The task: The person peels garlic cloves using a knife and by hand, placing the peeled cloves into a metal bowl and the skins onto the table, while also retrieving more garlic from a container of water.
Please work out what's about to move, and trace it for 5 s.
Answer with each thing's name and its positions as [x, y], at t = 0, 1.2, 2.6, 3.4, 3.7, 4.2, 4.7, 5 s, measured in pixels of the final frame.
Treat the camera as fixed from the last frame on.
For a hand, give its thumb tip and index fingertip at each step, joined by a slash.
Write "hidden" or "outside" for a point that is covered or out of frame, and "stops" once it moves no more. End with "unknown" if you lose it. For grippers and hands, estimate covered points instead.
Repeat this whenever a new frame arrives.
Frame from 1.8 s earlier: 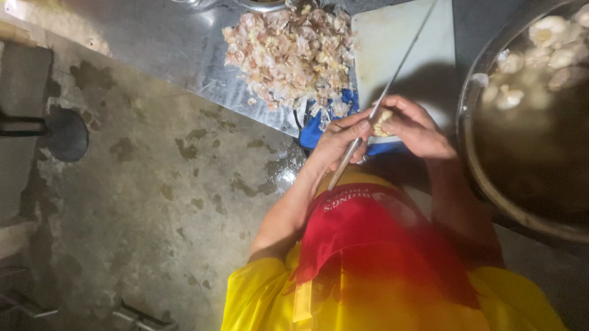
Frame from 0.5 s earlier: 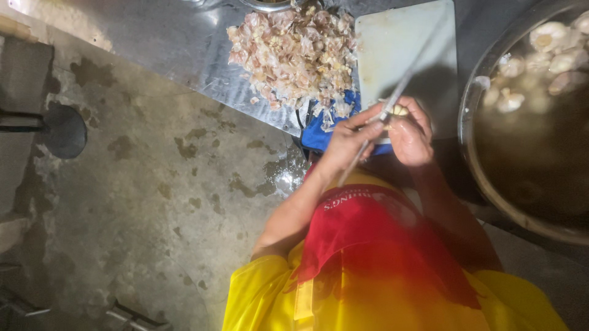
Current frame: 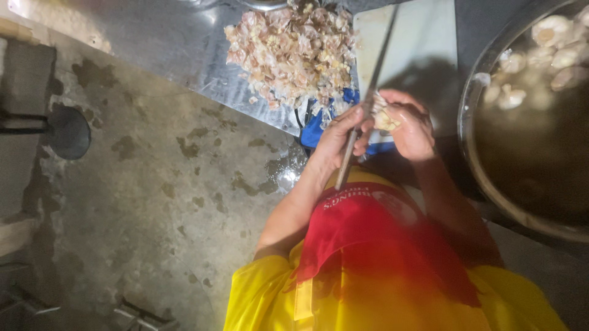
long kitchen knife: [370, 96] [382, 97] [391, 90] [369, 98] [385, 92] [407, 96] [405, 97] [387, 93]
garlic bulb: [386, 119] [391, 113] [396, 112] [396, 112] [403, 106] [406, 114] [398, 107] [400, 105]
left hand: [358, 111]/[371, 105] [366, 120]/[380, 109] [372, 130]/[371, 106] [360, 114]/[368, 99] [374, 128]/[370, 107] [389, 134]/[382, 104] [387, 135]/[377, 101] [373, 127]/[373, 107]
right hand: [393, 107]/[382, 96] [387, 118]/[382, 105] [393, 118]/[395, 100] [394, 121]/[399, 100] [397, 115]/[407, 92] [394, 119]/[404, 99] [396, 115]/[408, 93] [393, 118]/[400, 96]

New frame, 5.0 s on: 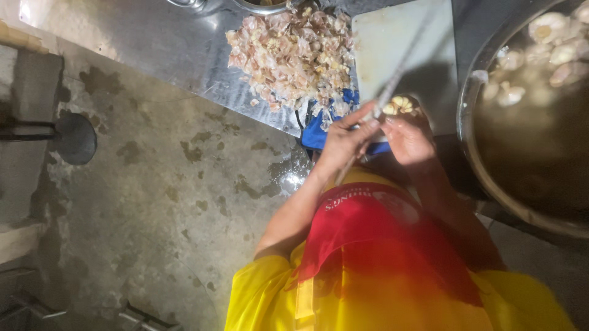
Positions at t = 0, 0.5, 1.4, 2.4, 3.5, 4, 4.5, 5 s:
long kitchen knife: [387, 95] [402, 98] [416, 105] [408, 99] [418, 100] [408, 94] [362, 93] [425, 116]
garlic bulb: [399, 107] [393, 109] [394, 111] [408, 111] [414, 115] [418, 119] [416, 116] [407, 116]
left hand: [373, 128]/[373, 109] [382, 142]/[376, 108] [387, 150]/[382, 111] [384, 141]/[381, 112] [396, 142]/[391, 109] [394, 131]/[390, 105] [357, 108]/[365, 97] [389, 155]/[393, 120]
right hand: [393, 119]/[400, 97] [395, 119]/[392, 107] [394, 127]/[392, 102] [401, 123]/[405, 98] [404, 121]/[405, 104] [398, 126]/[409, 110] [411, 125]/[415, 107] [401, 134]/[394, 114]

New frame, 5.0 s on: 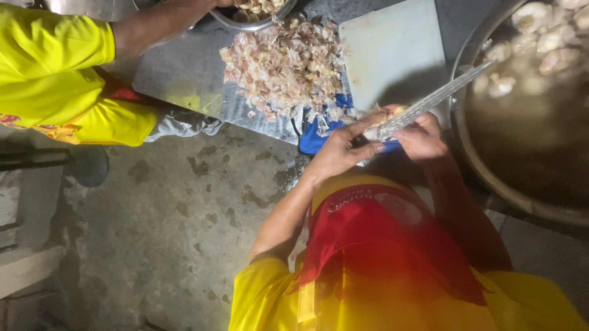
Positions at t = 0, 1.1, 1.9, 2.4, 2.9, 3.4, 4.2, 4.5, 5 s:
long kitchen knife: [412, 112] [371, 97] [332, 95] [339, 111] [353, 78] [440, 84] [427, 97] [427, 97] [398, 99]
garlic bulb: [398, 114] [395, 114] [392, 100] hidden hidden hidden hidden hidden hidden
garlic bulb: hidden hidden hidden hidden hidden hidden [584, 175] [588, 146] [527, 142]
left hand: [381, 152]/[383, 118] [358, 118]/[367, 119] [332, 111]/[341, 114] [341, 125]/[344, 132] [347, 99]/[345, 109] [373, 101]/[382, 77] outside [319, 56]/[313, 30] [347, 129]/[349, 96]
right hand: [394, 132]/[386, 113] [400, 124]/[390, 110] [388, 96]/[389, 89] outside [514, 140]/[535, 124] [520, 188]/[520, 179] [577, 181]/outside [575, 161]/outside [537, 149]/[525, 136]

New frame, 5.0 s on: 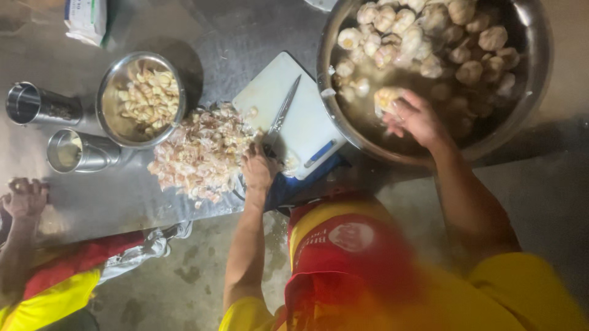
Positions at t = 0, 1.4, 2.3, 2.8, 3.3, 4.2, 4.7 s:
long kitchen knife: [277, 124] [235, 147] [274, 164] [267, 141] [276, 143] [286, 136] [285, 137]
garlic bulb: [387, 100] hidden [333, 77] [299, 130] [295, 136] stops
left hand: [272, 160]/[258, 136] [256, 169]/[259, 167] [278, 192]/[278, 185] [282, 170]/[280, 167] [289, 174]/[287, 176] [293, 181]/[289, 174] [294, 170]/[290, 166]
right hand: [396, 102]/[386, 97] [369, 80]/[362, 65] [342, 88]/[340, 72] [300, 138]/[294, 121] [299, 142]/[295, 129] stops

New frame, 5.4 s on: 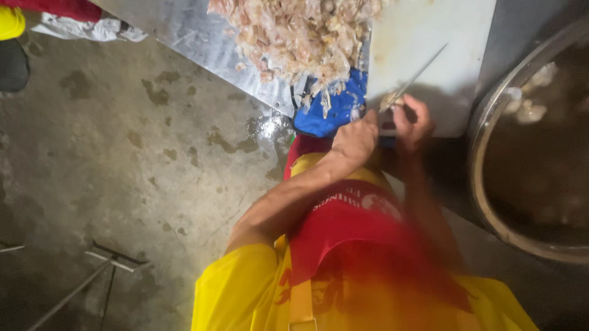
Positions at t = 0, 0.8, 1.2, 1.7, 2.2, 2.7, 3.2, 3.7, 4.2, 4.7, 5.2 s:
long kitchen knife: [394, 99] [400, 96] [377, 98] [402, 86] [451, 128] [446, 122] [407, 98] [437, 134] [436, 118] [423, 111] [408, 101]
garlic bulb: [390, 102] [392, 111] [395, 107] [422, 116] [418, 133] [402, 129] [406, 127] [406, 139] [407, 138] [407, 131] [407, 128]
left hand: [370, 127]/[367, 128] [365, 123]/[366, 119] [348, 130]/[345, 128] [360, 128]/[370, 90] [413, 160]/[417, 125] [397, 160]/[398, 125] [378, 128]/[374, 98] [389, 165]/[402, 134] [393, 145]/[400, 119] [390, 143]/[392, 115] [380, 134]/[376, 105]
right hand: [398, 112]/[403, 104] [398, 113]/[403, 100] [405, 113]/[408, 95] [422, 126]/[430, 101] [418, 135]/[419, 114] [407, 133]/[406, 107] [411, 130]/[410, 110] [412, 139]/[406, 114] [409, 136]/[406, 114] stops

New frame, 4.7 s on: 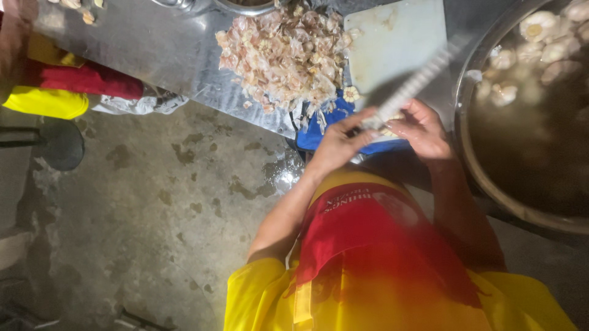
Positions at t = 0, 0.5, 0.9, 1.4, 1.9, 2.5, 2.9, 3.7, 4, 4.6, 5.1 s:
long kitchen knife: [396, 103] [384, 99] [412, 119] [408, 107] [378, 97] [319, 95] [315, 94] [404, 107] [363, 98] [373, 100] [411, 115]
garlic bulb: [390, 126] [389, 123] [392, 125] [392, 122] [391, 116] [373, 102] [344, 49] [384, 125] stops
left hand: [374, 133]/[373, 112] [365, 128]/[360, 110] [382, 149]/[383, 118] [382, 134]/[384, 113] [365, 120]/[376, 107] [323, 107]/[323, 101] [319, 113]/[313, 97] [378, 143]/[380, 125] [359, 117]/[363, 105] [362, 121]/[363, 105] [379, 153]/[380, 127]
right hand: [392, 125]/[390, 110] [392, 128]/[387, 109] [391, 131]/[389, 110] [394, 128]/[389, 105] [385, 121]/[387, 106] [370, 111]/[367, 103] [351, 45]/[343, 28] [387, 132]/[381, 114] [385, 130]/[378, 109] [388, 130]/[384, 113] [389, 136]/[385, 125]

